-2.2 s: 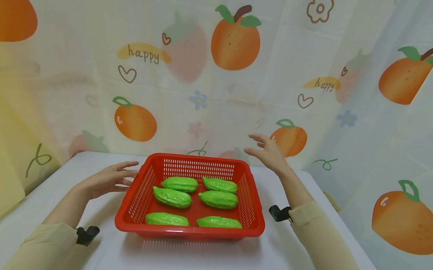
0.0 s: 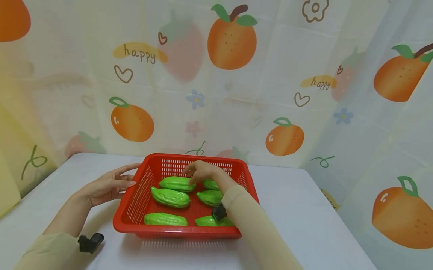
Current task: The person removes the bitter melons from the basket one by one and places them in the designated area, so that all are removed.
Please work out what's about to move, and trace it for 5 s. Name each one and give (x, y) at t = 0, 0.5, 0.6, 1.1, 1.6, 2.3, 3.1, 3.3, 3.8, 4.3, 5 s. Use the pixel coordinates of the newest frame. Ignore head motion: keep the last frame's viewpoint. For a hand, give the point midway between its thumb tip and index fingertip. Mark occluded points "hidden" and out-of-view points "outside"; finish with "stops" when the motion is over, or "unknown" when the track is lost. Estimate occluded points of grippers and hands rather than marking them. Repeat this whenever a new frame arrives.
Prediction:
green bitter melon: (178, 184) (178, 184) (178, 183) (179, 181) (184, 172) (190, 156) (208, 136) (214, 134) (228, 136) (246, 141) (259, 163)
right hand: (182, 178) (182, 181) (182, 181) (183, 178) (189, 170) (196, 156) (213, 139) (219, 138) (233, 141) (249, 147) (260, 167)

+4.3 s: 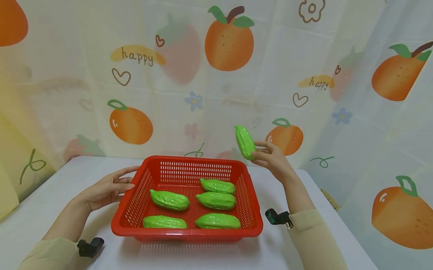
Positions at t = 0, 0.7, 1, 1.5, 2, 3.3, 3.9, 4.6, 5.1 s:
green bitter melon: (245, 143) (258, 164) (260, 173) (262, 180) (263, 185) stops
right hand: (248, 148) (259, 168) (261, 176) (263, 184) (263, 187) (265, 190) (273, 183) (263, 159) (248, 149)

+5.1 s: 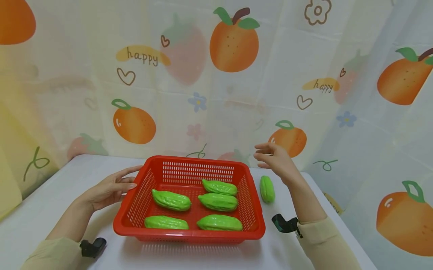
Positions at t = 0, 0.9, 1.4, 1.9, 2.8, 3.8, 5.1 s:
right hand: (251, 151) (212, 148) (197, 154) (181, 157) (175, 179) (175, 198) (175, 198)

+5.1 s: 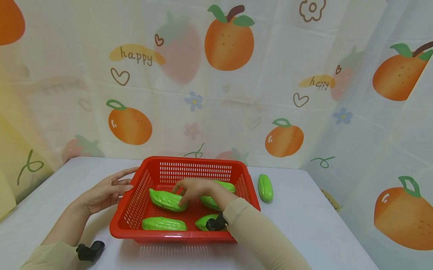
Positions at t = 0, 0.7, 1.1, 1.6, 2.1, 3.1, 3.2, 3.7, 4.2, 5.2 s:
green bitter melon: (168, 200) (166, 192) (166, 186) (173, 178) (179, 171) (206, 155) (211, 153) (232, 153) (248, 157) (277, 174)
right hand: (172, 199) (170, 192) (170, 186) (177, 178) (183, 172) (210, 157) (214, 156) (234, 156) (251, 162) (278, 178)

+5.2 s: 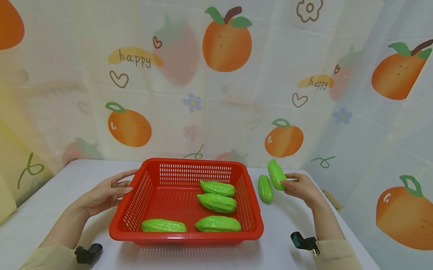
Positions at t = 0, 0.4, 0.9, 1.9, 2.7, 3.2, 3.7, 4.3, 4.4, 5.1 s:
green bitter melon: (277, 175) (281, 182) (281, 188) stops
right hand: (278, 179) (282, 185) (283, 190) (281, 191) (281, 192) (283, 191) (287, 185) (274, 175) (272, 174) (246, 175)

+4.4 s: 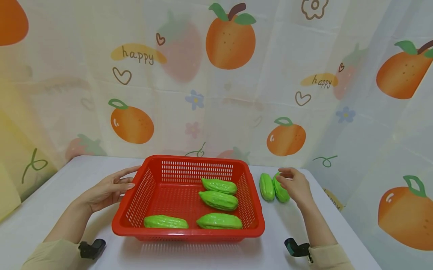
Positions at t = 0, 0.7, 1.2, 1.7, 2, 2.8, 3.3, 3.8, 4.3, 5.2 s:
right hand: (273, 173) (248, 174) (230, 180) (209, 188) (200, 194) (173, 208) (170, 217) stops

